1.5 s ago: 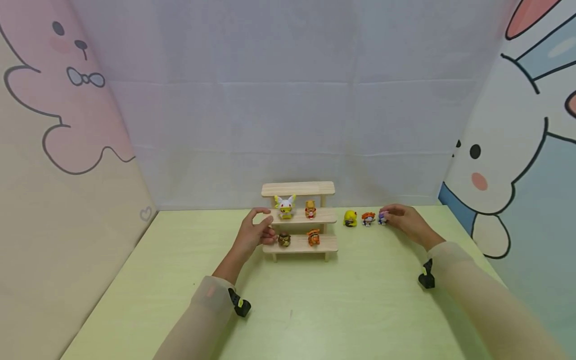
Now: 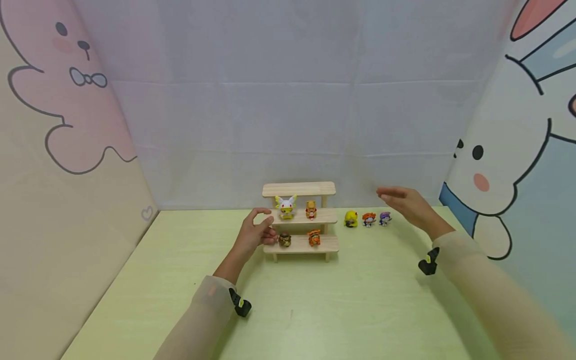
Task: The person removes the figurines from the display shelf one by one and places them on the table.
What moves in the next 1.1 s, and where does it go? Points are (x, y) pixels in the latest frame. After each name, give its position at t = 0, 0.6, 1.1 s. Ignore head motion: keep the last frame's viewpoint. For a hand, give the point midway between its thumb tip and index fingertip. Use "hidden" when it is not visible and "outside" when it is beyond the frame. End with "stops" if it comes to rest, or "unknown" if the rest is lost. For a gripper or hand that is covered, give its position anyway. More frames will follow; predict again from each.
right hand: (379, 193) (356, 195) (335, 204)

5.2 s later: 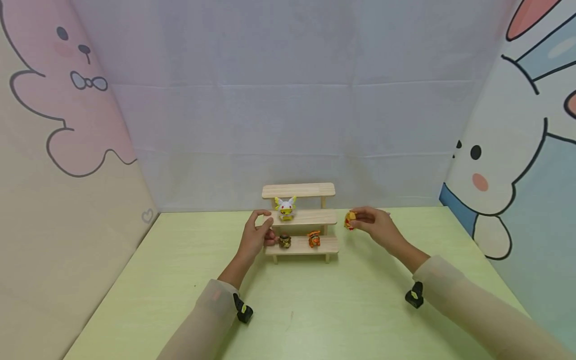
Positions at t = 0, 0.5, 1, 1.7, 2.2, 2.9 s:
small yellow-orange bear figurine: (350, 220) (352, 230) (353, 235) stops
right hand: (349, 217) (351, 226) (350, 233) (350, 232) (350, 221) (328, 214)

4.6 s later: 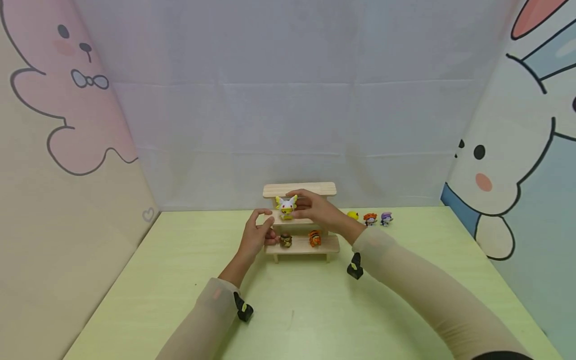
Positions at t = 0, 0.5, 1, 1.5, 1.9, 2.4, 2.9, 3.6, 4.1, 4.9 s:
white and yellow big-eared figurine: (286, 207) (286, 207) (288, 208) (298, 208) (307, 208) (320, 207) (334, 208) (352, 209) (362, 212) (370, 225)
right hand: (286, 204) (284, 206) (286, 206) (296, 204) (305, 203) (318, 203) (332, 202) (351, 203) (361, 209) (370, 222)

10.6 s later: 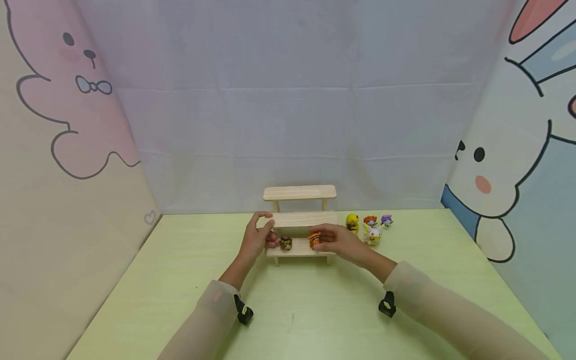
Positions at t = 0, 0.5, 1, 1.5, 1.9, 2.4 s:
orange tiger figurine: (315, 241) (315, 241) (315, 242) (325, 241) (335, 237) (349, 233)
right hand: (310, 239) (309, 240) (310, 240) (320, 238) (330, 234) (344, 229)

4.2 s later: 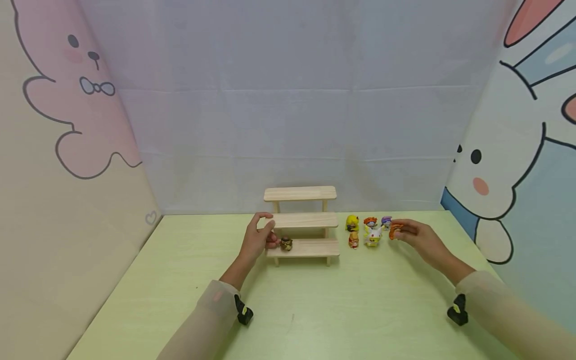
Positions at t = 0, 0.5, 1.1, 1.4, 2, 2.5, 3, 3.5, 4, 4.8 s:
right hand: (391, 227) (387, 232) (387, 234) (387, 234) (389, 229) (389, 217) (371, 218) (349, 228) (331, 238) (303, 244)

